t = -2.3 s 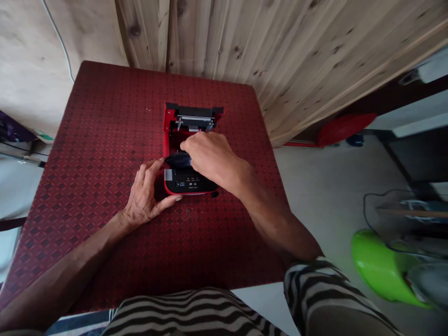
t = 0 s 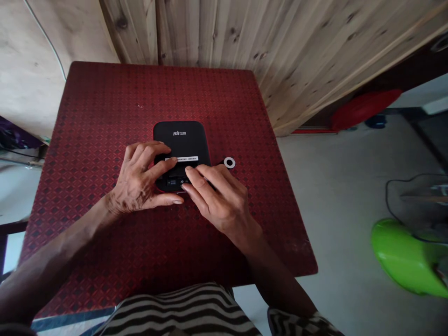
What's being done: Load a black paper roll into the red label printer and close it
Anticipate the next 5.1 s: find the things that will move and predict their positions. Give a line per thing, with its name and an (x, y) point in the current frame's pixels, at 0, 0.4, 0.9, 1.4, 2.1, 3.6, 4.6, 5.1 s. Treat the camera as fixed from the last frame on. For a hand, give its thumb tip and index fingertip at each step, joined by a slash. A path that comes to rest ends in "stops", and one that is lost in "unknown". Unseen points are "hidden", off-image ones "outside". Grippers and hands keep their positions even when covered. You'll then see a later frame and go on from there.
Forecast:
black paper roll: hidden hidden hidden (180, 156) (175, 153) (222, 137) stops
black paper roll: (226, 165) (226, 165) (226, 165) (226, 165) (226, 165) (226, 165) (242, 163) (178, 154)
left hand: (181, 200)/(180, 163) (169, 197)/(162, 173) (168, 194)/(161, 173) (172, 193)/(162, 175) (174, 194)/(150, 157) stops
right hand: (192, 186)/(182, 174) (209, 202)/(205, 204) (197, 201)/(196, 207) (197, 202)/(196, 208) (176, 150)/(171, 151) (222, 139)/(222, 134) (234, 174)/(228, 147) (183, 155)/(176, 154)

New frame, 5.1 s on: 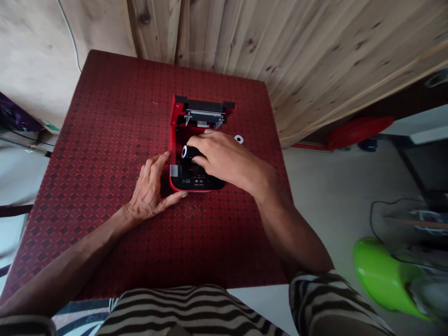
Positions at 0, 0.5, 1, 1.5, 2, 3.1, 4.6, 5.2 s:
left hand: (186, 194)/(169, 152) (186, 194)/(173, 153) (185, 194)/(173, 154) (184, 101)/(181, 77) (189, 187)/(193, 163) (179, 190)/(182, 171) (178, 191)/(167, 160) (178, 191)/(170, 159)
right hand: (198, 154)/(190, 153) (195, 152)/(188, 154) (192, 175)/(186, 165) (210, 169)/(201, 176) (206, 185)/(195, 184) (188, 213)/(190, 219) (190, 146)/(182, 145) (194, 151)/(187, 149)

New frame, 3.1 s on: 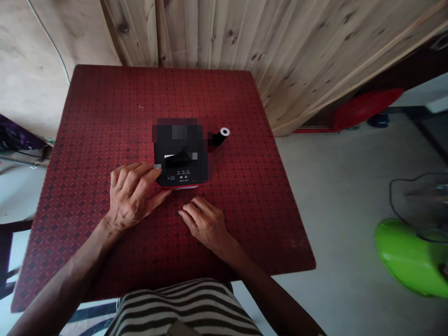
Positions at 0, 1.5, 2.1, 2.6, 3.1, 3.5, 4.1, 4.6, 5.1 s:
black paper roll: (221, 136) (221, 136) (221, 136) (221, 136) (221, 136) (222, 135) (208, 154) (177, 150) (176, 155)
black paper roll: hidden (176, 148) (175, 148) (242, 148) (238, 157) stops
left hand: (168, 188)/(165, 170) (168, 190)/(151, 160) (168, 190)/(154, 160) stops
right hand: (182, 210)/(185, 216) (176, 146)/(170, 145) (178, 149)/(172, 148) (241, 154)/(239, 143) (248, 158)/(248, 142) (220, 142)/(220, 136) (211, 160)/(208, 147) (180, 152)/(179, 149) (185, 146)/(176, 150)

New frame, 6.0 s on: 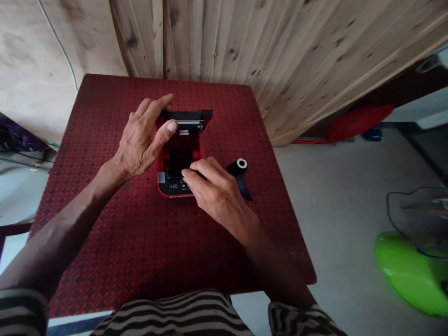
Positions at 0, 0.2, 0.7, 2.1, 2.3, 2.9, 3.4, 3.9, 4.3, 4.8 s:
black paper roll: (180, 161) (180, 161) (180, 161) (180, 161) (180, 161) (179, 158) (180, 157) (241, 122) (226, 140) (225, 141)
left hand: (172, 126)/(170, 97) (173, 151)/(181, 133) (184, 198)/(182, 167) (176, 196)/(166, 178) (175, 195)/(166, 176) (176, 199)/(154, 160) stops
right hand: (192, 176)/(182, 178) (194, 180)/(181, 179) (194, 183)/(183, 182) (201, 202)/(205, 193) (217, 189)/(213, 184) (180, 156)/(177, 156) (181, 158)/(176, 157) (236, 129)/(238, 119) (226, 145)/(224, 139) (233, 173)/(241, 156)

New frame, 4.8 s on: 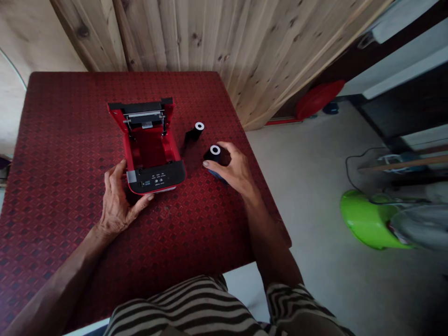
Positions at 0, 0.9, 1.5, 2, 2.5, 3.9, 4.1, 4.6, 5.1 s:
black paper roll: (212, 154) (214, 150) (151, 154) (153, 157) (148, 158) hidden hidden hidden hidden
left hand: (154, 197)/(126, 160) (155, 197)/(127, 162) (154, 198)/(127, 163) (154, 198)/(127, 162) (142, 204)/(122, 163) (163, 207)/(154, 160) (157, 200)/(128, 166) (144, 197)/(137, 177) (146, 194)/(136, 180)
right hand: (207, 163)/(214, 145) (215, 157)/(211, 144) (158, 156)/(153, 155) (157, 153)/(153, 155) (152, 173)/(151, 174) (168, 189)/(160, 168) (194, 179)/(193, 161) (187, 188)/(179, 182) (186, 190)/(179, 182)

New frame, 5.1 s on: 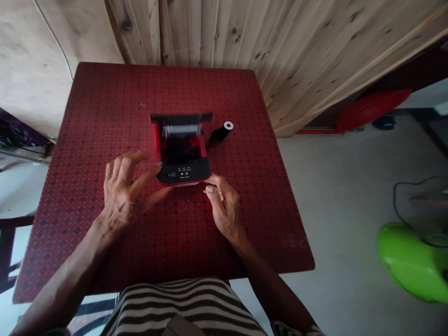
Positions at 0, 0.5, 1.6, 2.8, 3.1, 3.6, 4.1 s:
black paper roll: (224, 130) (224, 130) (224, 130) (224, 130) (226, 129) (235, 133) (176, 147)
black paper roll: hidden (177, 148) (176, 145) (219, 156) (219, 156) (219, 156) hidden
left hand: (169, 185)/(161, 169) (168, 187)/(153, 158) (173, 189)/(151, 150) (174, 188)/(155, 149) (173, 188)/(155, 150) (173, 193)/(146, 150) (167, 191)/(147, 152)
right hand: (208, 186)/(201, 178) (212, 183)/(204, 178) (178, 145)/(173, 144) (241, 148)/(240, 136) (220, 135)/(221, 124) (231, 144)/(223, 124) (184, 148)/(174, 145)

